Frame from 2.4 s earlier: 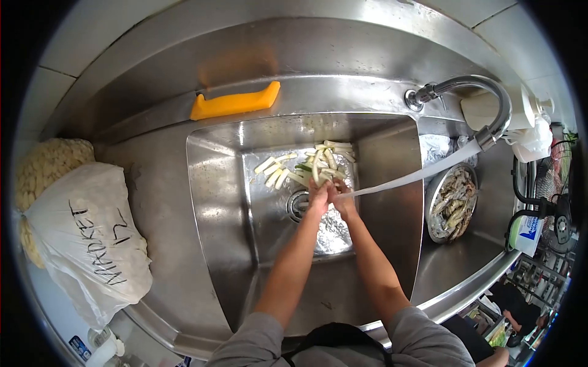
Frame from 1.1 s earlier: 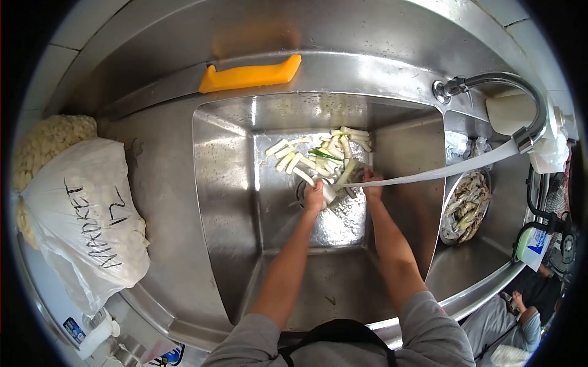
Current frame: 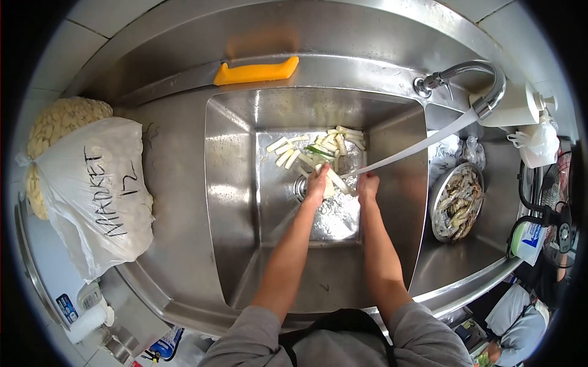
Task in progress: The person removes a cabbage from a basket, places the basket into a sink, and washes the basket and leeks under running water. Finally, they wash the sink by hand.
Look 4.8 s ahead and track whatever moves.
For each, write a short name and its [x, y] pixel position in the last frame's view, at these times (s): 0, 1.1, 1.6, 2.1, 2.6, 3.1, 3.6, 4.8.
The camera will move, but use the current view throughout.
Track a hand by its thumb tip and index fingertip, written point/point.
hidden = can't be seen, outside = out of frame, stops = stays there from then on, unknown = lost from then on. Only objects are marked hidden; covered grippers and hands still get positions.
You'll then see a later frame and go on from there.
bunch of cut leek stalks: [329, 181] [330, 171] [290, 205] [296, 203] [307, 198] [365, 158] [369, 152] [160, 289]
left hand: [327, 161]/[330, 167] [328, 150]/[328, 153] [294, 193]/[284, 186] [302, 196]/[295, 190] [312, 188]/[305, 181] [378, 150]/[363, 138] [379, 161]/[358, 131] [161, 294]/[152, 272]
right hand: [371, 165]/[365, 168] [346, 173]/[342, 182] [307, 186]/[307, 176] [328, 177]/[337, 170] [322, 172]/[322, 178] [375, 154]/[361, 150] [387, 139]/[370, 131] [158, 265]/[144, 246]

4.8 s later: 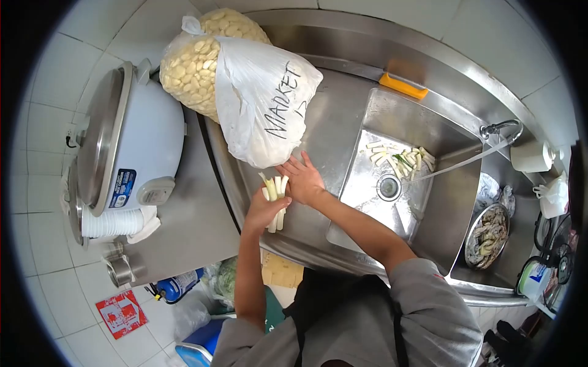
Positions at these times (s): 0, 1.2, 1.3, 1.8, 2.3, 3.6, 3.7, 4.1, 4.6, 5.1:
bunch of cut leek stalks: hidden hidden [415, 178] [436, 171] [438, 171] [430, 177] [435, 182] [437, 173] [436, 184] [413, 188]
left hand: [290, 199]/[282, 182] [397, 183]/[396, 170] [407, 177]/[405, 169] [436, 155]/[440, 165] [438, 159]/[436, 164] [437, 172]/[429, 173] [441, 181]/[436, 176] [438, 163]/[442, 165] [410, 170]/[413, 167] [411, 179]/[411, 183]
right hand: [284, 182]/[278, 162] [412, 174]/[418, 174] [412, 174]/[413, 177] [439, 171]/[438, 175] [443, 171]/[443, 170] [478, 144]/[478, 145] [495, 139]/[492, 138] [494, 140]/[493, 141] [434, 182]/[431, 193] [417, 179]/[412, 183]

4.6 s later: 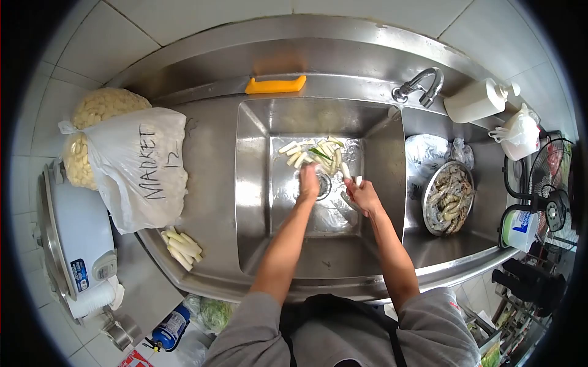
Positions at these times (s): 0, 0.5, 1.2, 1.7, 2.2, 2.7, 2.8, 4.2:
bunch of cut leek stalks: [349, 178] [331, 185] [303, 172] [306, 167] [310, 172] [298, 186] [296, 191] [302, 185]
left hand: [318, 169]/[321, 165] [326, 177]/[329, 180] [307, 161]/[307, 162] [310, 155]/[308, 156] [312, 160]/[312, 161] [305, 174]/[306, 177] [302, 179]/[302, 182] [307, 170]/[307, 174]
right hand: [345, 177]/[347, 189] [332, 175]/[332, 178] [315, 162]/[313, 169] [314, 162]/[310, 164] [341, 144]/[334, 145] [307, 176]/[304, 174] [316, 169]/[319, 162] [314, 171]/[316, 172]

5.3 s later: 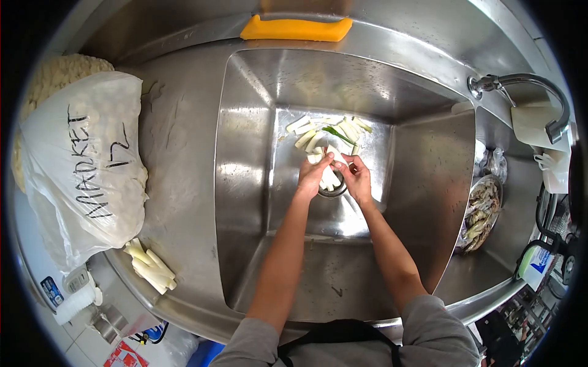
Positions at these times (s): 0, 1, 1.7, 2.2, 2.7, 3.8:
bunch of cut leek stalks: [323, 170] [306, 190] [332, 179] [341, 182] [356, 188] [454, 132]
left hand: [334, 152]/[332, 150] [310, 176]/[315, 174] [345, 164]/[336, 157] [358, 174]/[346, 160] [374, 175]/[369, 161] [440, 91]/[437, 104]
right hand: [338, 162]/[344, 159] [354, 151]/[361, 149] [361, 155]/[350, 164] [372, 154]/[371, 159] [379, 161]/[376, 160] [475, 132]/[450, 130]

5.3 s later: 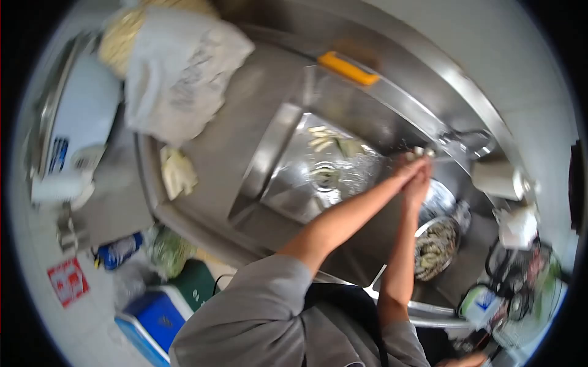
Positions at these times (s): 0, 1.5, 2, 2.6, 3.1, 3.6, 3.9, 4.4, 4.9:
bunch of cut leek stalks: [418, 158] [314, 143] [230, 159] [200, 174] stops
bunch of white and green leek pieces: hidden hidden [342, 137] [354, 143] [348, 150] [330, 153] [326, 156] stops
left hand: [428, 154]/[424, 154] [292, 126]/[309, 129] [193, 154]/[194, 141] [270, 187]/[284, 167] [330, 161]/[330, 152] [329, 148]/[327, 144] [325, 149]/[327, 152] [324, 147]/[322, 153] [321, 145]/[320, 148]
right hand: [422, 166]/[424, 157] [306, 153]/[315, 133] [236, 174]/[231, 148] [350, 147]/[350, 139] [344, 144]/[345, 146] [335, 145]/[334, 151] [328, 145]/[327, 147] stops

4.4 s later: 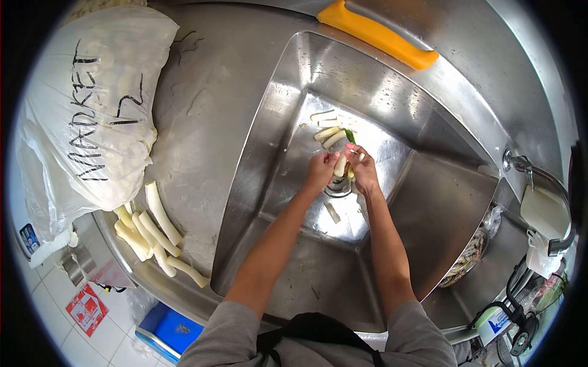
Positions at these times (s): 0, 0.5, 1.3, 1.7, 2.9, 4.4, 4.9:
bunch of white and green leek pieces: [343, 165] [339, 166] [332, 175] [329, 171] [319, 184] [300, 176] [311, 164]
left hand: [336, 150]/[334, 156] [332, 148]/[330, 151] [332, 156]/[331, 162] [322, 155]/[324, 159] [328, 174]/[330, 169] [309, 167]/[308, 163] [322, 148]/[319, 146]
right hand: [347, 149]/[345, 146] [343, 151]/[344, 152] [337, 160]/[333, 159] [346, 155]/[334, 153] [339, 152]/[342, 148] [336, 146]/[334, 138] [325, 158]/[326, 155]

